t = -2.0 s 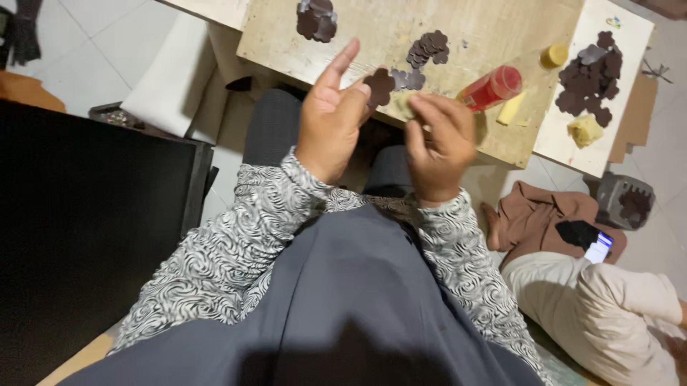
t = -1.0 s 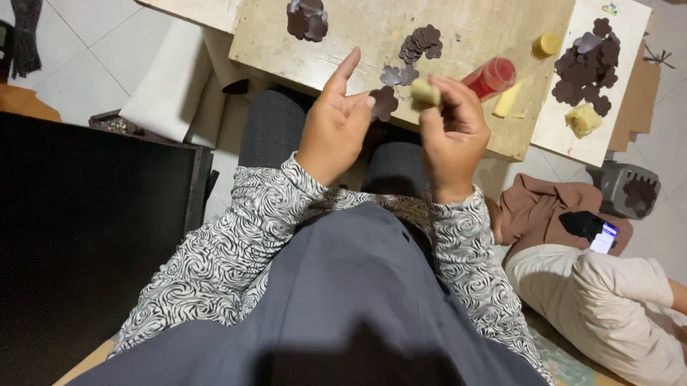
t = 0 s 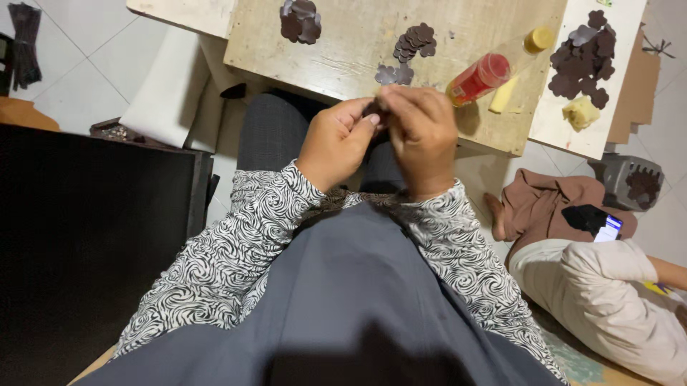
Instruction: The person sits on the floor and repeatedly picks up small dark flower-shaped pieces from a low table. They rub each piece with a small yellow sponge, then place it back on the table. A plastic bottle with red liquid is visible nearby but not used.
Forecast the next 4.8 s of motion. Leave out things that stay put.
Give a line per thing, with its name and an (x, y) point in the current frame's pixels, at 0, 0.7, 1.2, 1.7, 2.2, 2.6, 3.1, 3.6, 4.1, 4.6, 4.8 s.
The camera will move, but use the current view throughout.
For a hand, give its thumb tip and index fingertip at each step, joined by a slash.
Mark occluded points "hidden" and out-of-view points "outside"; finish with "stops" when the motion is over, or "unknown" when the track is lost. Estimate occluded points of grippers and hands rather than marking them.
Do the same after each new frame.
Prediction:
small yellow sponge: (396, 101) (394, 98) (370, 112) (355, 130) (396, 147) (416, 144) (428, 145) (430, 151) (541, 52) (536, 26) (534, 29)
dark brown flower-shaped piece: (375, 110) (372, 103) (358, 99) (348, 92) (315, 32) outside stops
dark brown flower-shaped piece: (385, 75) (385, 75) (385, 75) (385, 75) (385, 75) (385, 75) (382, 44) stops
left hand: (375, 118)/(389, 105) (365, 106)/(381, 107) (339, 94)/(360, 100) (330, 89)/(350, 94) (309, 27)/(308, 31) (388, 75)/(385, 49) (383, 53)/(379, 26) (379, 55)/(381, 26) (379, 52)/(385, 38) stops
right hand: (389, 108)/(385, 93) (405, 109)/(401, 92) (373, 126)/(373, 115) (367, 142)/(362, 125) (400, 149)/(400, 137) (417, 147)/(421, 136) (429, 145)/(435, 135) (435, 146)/(435, 138) (540, 72)/(550, 48) (534, 36)/(546, 11) (533, 39)/(547, 18)

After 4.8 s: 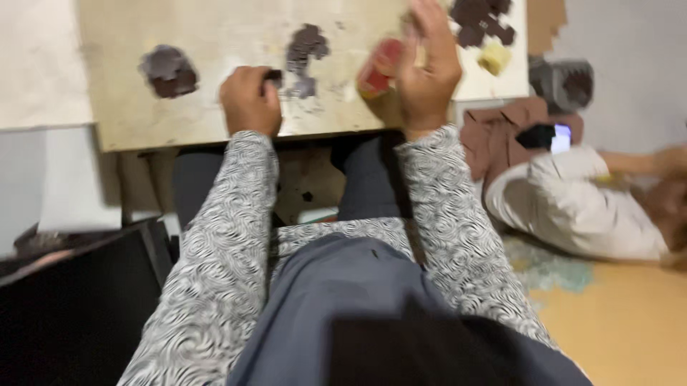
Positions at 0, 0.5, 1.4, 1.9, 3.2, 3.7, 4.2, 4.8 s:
small yellow sponge: (412, 24) (440, 34) (461, 32) (472, 31) (447, 1) (447, 45) (349, 101) (362, 105)
plastic bottle with red label and yellow cap: (389, 59) (377, 62) (376, 56) (411, 62) (406, 37) (391, 37) stops
right hand: (416, 33)/(420, 9) (424, 34)/(437, 19) (447, 50)/(434, 54) (462, 42)/(486, 17) (447, 17)/outside (445, 48)/(449, 39) (345, 82)/(345, 73) (349, 95)/(353, 77)

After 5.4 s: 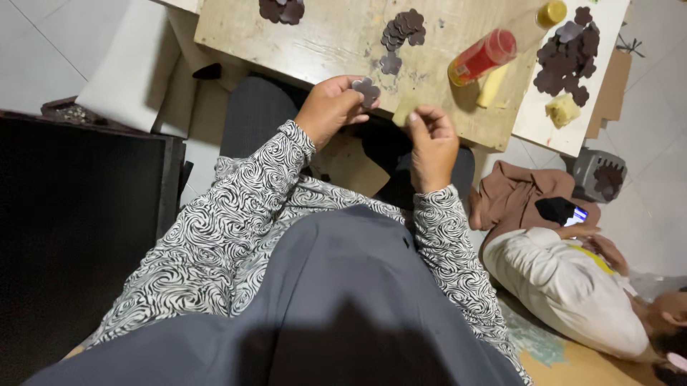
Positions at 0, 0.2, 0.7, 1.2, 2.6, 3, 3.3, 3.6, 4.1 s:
small yellow sponge: (405, 115) (418, 94) (410, 112) (396, 109) (402, 107) (386, 112) (373, 116) (378, 113) (371, 115)
dark brown flower-shaped piece: (365, 93) (380, 110) (376, 98) (382, 116) (370, 116) (372, 119) (371, 116) (370, 113) (369, 107)
left hand: (360, 94)/(372, 84) (376, 112)/(391, 104) (370, 104)/(386, 91) (372, 120)/(387, 108) (365, 118)/(380, 115) (365, 122)/(381, 113) (370, 124)/(386, 118) stops
right hand: (411, 111)/(418, 105) (422, 115)/(439, 92) (420, 120)/(421, 101) (404, 116)/(404, 95) (406, 121)/(408, 102) (392, 118)/(392, 101) (384, 130)/(383, 110) (388, 133)/(389, 113) (382, 134)/(379, 114)

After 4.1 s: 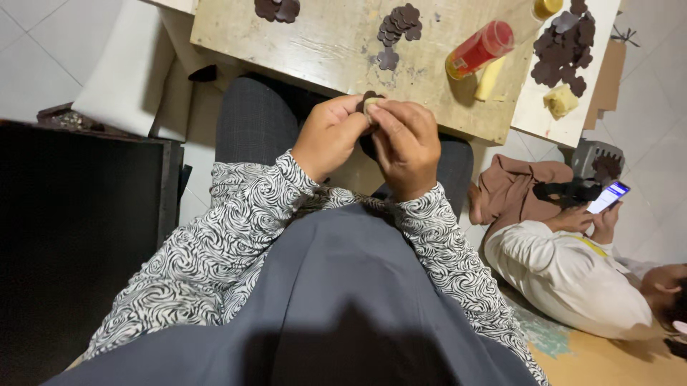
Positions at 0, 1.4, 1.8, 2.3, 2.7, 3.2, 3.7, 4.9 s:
small yellow sponge: (371, 107) (383, 109) (393, 108) (376, 115) (393, 121) (376, 107) (382, 120) (410, 114)
dark brown flower-shaped piece: (368, 101) (357, 116) (360, 118) (353, 109) (369, 112) (372, 108) (375, 104) (378, 117)
left hand: (369, 113)/(387, 107) (354, 122)/(372, 114) (357, 128)/(373, 117) (356, 123)/(374, 110) (357, 113)/(380, 105) (375, 117)/(395, 111) (365, 111)/(387, 102) (375, 125)/(388, 116)
right hand: (382, 126)/(379, 106) (383, 129)/(392, 107) (393, 128)/(403, 105) (380, 139)/(391, 116) (396, 138)/(403, 119) (391, 128)/(394, 105) (387, 134)/(389, 116) (414, 120)/(414, 101)

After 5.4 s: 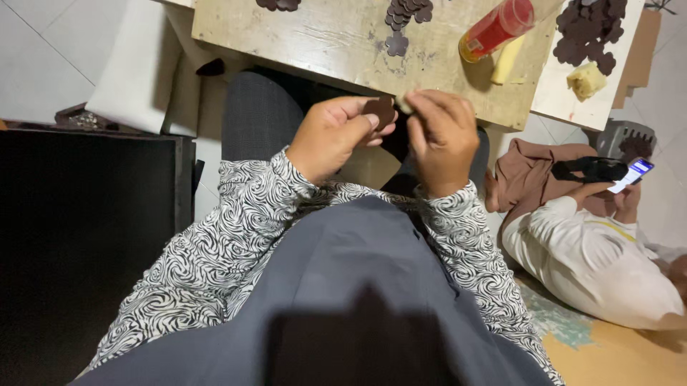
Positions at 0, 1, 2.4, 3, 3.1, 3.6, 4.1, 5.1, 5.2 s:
small yellow sponge: (405, 103) (417, 100) (380, 107) (395, 112) (376, 117) (378, 113) (400, 103) (370, 126) (371, 126)
dark brown flower-shaped piece: (379, 113) (380, 115) (370, 113) (369, 102) (377, 100) (373, 107) (371, 115) (352, 128) (355, 129)
left hand: (370, 119)/(387, 111) (366, 110)/(381, 104) (367, 108)/(362, 67) (360, 105)/(345, 58) (366, 103)/(354, 55) (364, 112)/(353, 73) (360, 113)/(352, 73) (352, 126)/(334, 63) (352, 128)/(333, 62)
right hand: (411, 112)/(411, 90) (429, 110)/(430, 89) (389, 124)/(388, 102) (398, 130)/(397, 117) (380, 134)/(378, 127) (383, 125)/(385, 113) (403, 115)/(403, 97) (373, 130)/(378, 113) (371, 134)/(372, 119)

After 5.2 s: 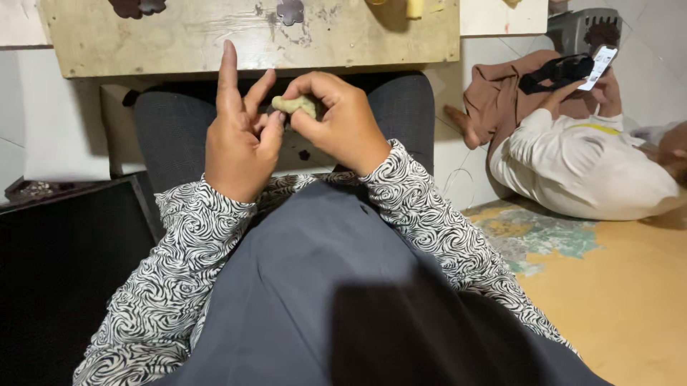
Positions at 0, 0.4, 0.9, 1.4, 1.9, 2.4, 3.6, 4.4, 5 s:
small yellow sponge: (293, 105) (303, 95) (319, 63) (311, 76) (316, 70) (310, 79) (320, 85) (352, 88) (366, 89)
dark brown flower-shaped piece: (275, 114) (280, 101) (296, 97) (301, 94) (296, 91) (296, 96) (295, 105) (237, 50) (194, 11)
left hand: (273, 114)/(219, 51) (285, 111)/(281, 81) (293, 102)/(303, 82) (299, 101)/(311, 86) (293, 101)/(300, 74) (292, 105)/(303, 77) (290, 114)/(294, 80) (296, 109)/(309, 95) (192, 3)/outside
right hand: (295, 113)/(292, 98) (303, 101)/(303, 87) (332, 76)/(329, 50) (323, 82)/(312, 63) (333, 82)/(323, 59) (329, 93)/(317, 73) (326, 86)/(312, 68) (307, 105)/(284, 94) (367, 88)/(366, 74)

